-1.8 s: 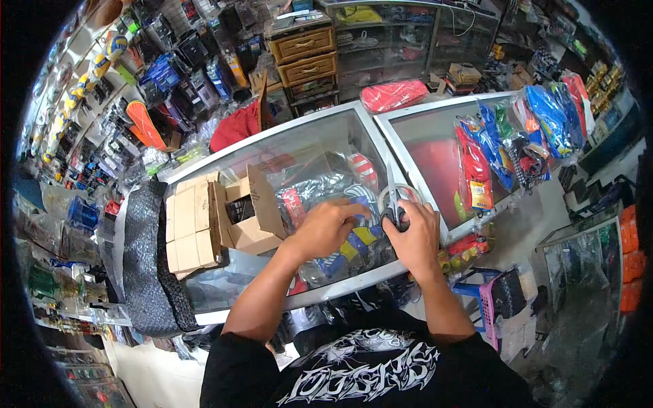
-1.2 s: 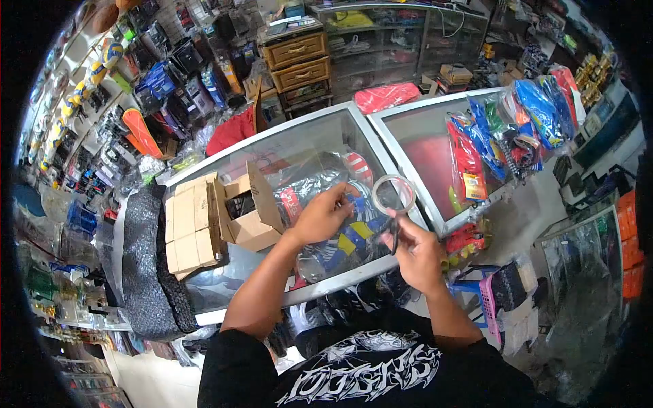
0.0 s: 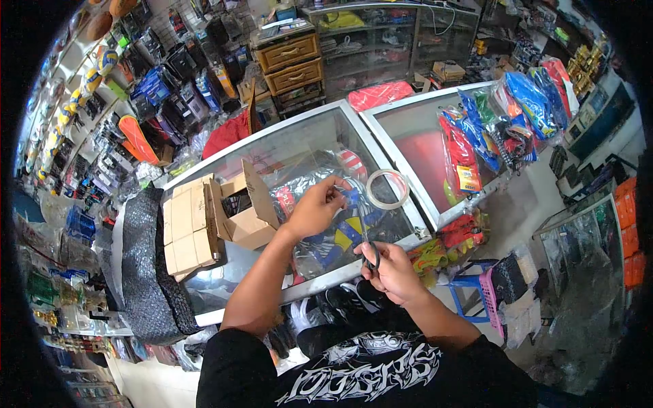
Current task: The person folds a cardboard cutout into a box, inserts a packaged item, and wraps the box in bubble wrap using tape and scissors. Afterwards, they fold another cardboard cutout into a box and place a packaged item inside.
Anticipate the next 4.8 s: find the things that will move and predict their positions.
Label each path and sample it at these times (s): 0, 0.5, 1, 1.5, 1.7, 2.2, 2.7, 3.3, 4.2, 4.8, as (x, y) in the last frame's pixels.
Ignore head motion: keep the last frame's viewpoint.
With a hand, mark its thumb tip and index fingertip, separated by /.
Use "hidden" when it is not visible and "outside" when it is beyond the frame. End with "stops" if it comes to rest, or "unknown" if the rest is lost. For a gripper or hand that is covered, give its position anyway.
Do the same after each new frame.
black-handled scissors: (367, 243) (384, 204) (382, 194) stops
small folded cardboard box: (246, 207) (246, 207) (246, 207) (246, 207) (246, 207) (266, 201) (288, 195) stops
left hand: (343, 199)/(349, 189) (341, 184)/(341, 170) (338, 186)/(337, 165) (196, 190)/(198, 157) (203, 200)/(195, 160) (243, 198)/(228, 145) (281, 194)/(271, 144) (286, 195)/(278, 147) (276, 166)/(262, 151) (277, 169)/(276, 161)
right hand: (363, 243)/(355, 254) (388, 218)/(398, 202) (368, 194)/(371, 183) (259, 188)/(261, 159) (249, 188)/(255, 155) (269, 177)/(268, 155) (289, 171)/(286, 154) (286, 173)/(290, 170) (288, 165)/(293, 164) (290, 161)/(294, 161)

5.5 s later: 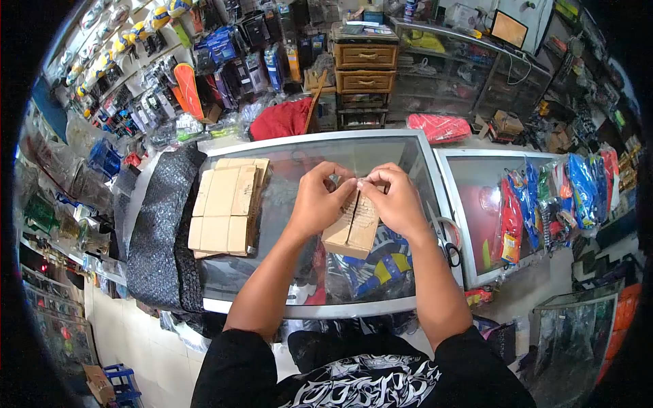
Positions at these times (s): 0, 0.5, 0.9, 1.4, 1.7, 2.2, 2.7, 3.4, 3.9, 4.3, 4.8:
small folded cardboard box: (352, 219) (351, 218) (352, 217) (375, 194) (380, 189) (393, 180) (402, 180) stops
black bubble wrap sheet: (164, 230) (164, 230) (164, 230) (164, 230) (164, 230) (164, 230) (164, 230) (170, 241) (168, 240) (179, 248) (171, 259)
left hand: (351, 183)/(346, 180) (352, 182)/(345, 177) (352, 181)/(346, 184) (370, 190)/(359, 163) (386, 212)/(365, 163) (388, 222)/(374, 166) (259, 250)/(244, 200) (139, 270)/(121, 259) (130, 270)/(125, 260) (133, 266)/(122, 254) (172, 279)/(142, 245)
right hand: (360, 184)/(368, 185) (366, 182)/(379, 189) (357, 185)/(365, 185) (400, 164)/(397, 164) (408, 160)/(407, 155) (394, 173)/(402, 157) (289, 232)/(295, 215) (162, 267)/(167, 238) (160, 256)/(160, 228) (167, 251)/(169, 211) (144, 260)/(148, 213)

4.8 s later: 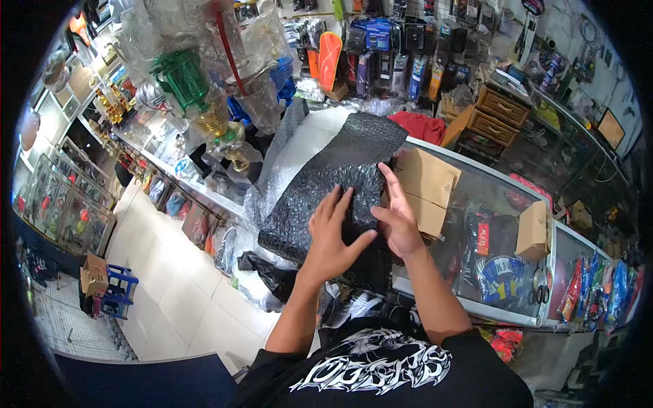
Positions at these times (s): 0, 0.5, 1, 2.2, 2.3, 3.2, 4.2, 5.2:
black bubble wrap sheet: (342, 214) (432, 211) (525, 245) (477, 230) (477, 229) (485, 239) (494, 231) (494, 231)
left hand: (372, 237)/(347, 189) (453, 263)/(458, 208) (504, 278)/(510, 252) (464, 245)/(465, 243) (463, 238)/(467, 239) (456, 284)/(470, 260) (530, 254)/(534, 224) (520, 237)/(512, 216)
right hand: (371, 208)/(379, 163) (480, 234)/(507, 182) (532, 260)/(571, 224) (495, 244)/(503, 224) (491, 251)/(497, 234) (481, 290)/(495, 261) (528, 250)/(554, 235) (529, 251)/(545, 236)

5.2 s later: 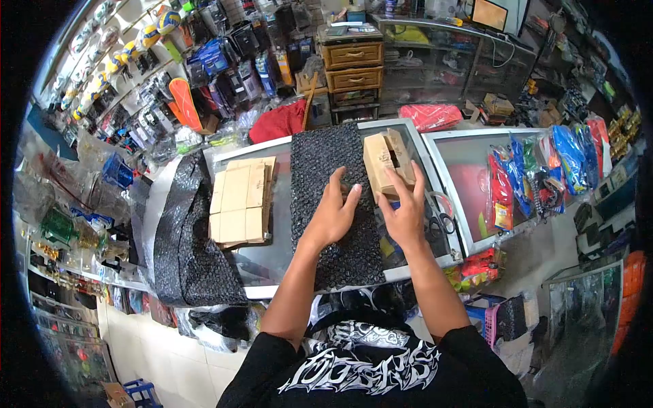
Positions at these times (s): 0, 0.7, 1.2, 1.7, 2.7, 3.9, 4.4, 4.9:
small folded cardboard box: (389, 163) (337, 215) (332, 228) (332, 226) (316, 227) (318, 236) (320, 245) (321, 217)
left hand: (355, 187)/(340, 170) (294, 210)/(292, 196) (315, 235)/(311, 215) (319, 245)/(312, 227) (305, 251)/(292, 231) (302, 272)/(297, 268) (297, 269)/(287, 269) (289, 216)/(281, 213)
right hand: (379, 195)/(387, 169) (364, 241)/(353, 218) (367, 245)/(350, 228) (368, 242)/(349, 224) (344, 249)/(353, 191) (355, 272)/(346, 238) (362, 256)/(351, 245) (353, 209)/(351, 208)

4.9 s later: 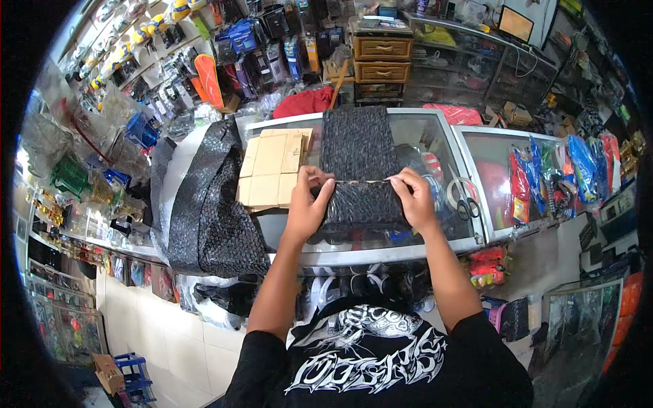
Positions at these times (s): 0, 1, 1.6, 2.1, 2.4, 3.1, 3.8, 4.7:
black bubble wrap sheet: (360, 178) (363, 187) (365, 182) (359, 182) (355, 184) (358, 187) stops
left hand: (330, 181)/(321, 178) (338, 201)/(341, 179) (338, 229)/(324, 196) (333, 217)/(324, 201) (321, 211)/(313, 214) (334, 214)/(318, 188) (331, 215)/(322, 197) (361, 233)/(361, 225)
right hand: (393, 180)/(389, 180) (376, 240)/(391, 182) (380, 219)/(395, 191) (381, 220)/(393, 194) (384, 218)/(391, 202) (389, 216)/(399, 188) (393, 212)/(410, 177) (440, 207)/(451, 189)

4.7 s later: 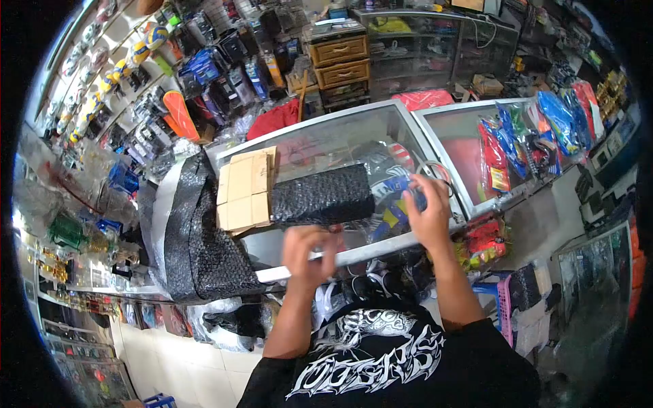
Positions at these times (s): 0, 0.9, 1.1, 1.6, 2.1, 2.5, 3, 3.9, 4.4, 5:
black-handled scissors: hidden (443, 177) (437, 171) (438, 164) (454, 184) (443, 216) (438, 225) (436, 175) stops
left hand: (328, 236)/(323, 229) (414, 184)/(413, 181) (410, 182)/(405, 173) (410, 182)/(399, 171) (398, 186)/(393, 172) (400, 185)/(394, 171) (402, 183)/(393, 171) (404, 188)/(398, 171) (349, 206)/(335, 186) (294, 220)/(272, 200)
right hand: (406, 195)/(412, 175) (440, 189)/(441, 170) (435, 185)/(438, 167) (435, 179)/(439, 163) (444, 202)/(440, 191) (447, 209)/(428, 227) (425, 229)/(420, 232) (420, 178)/(418, 178) (363, 195)/(360, 193) (353, 195)/(363, 160)

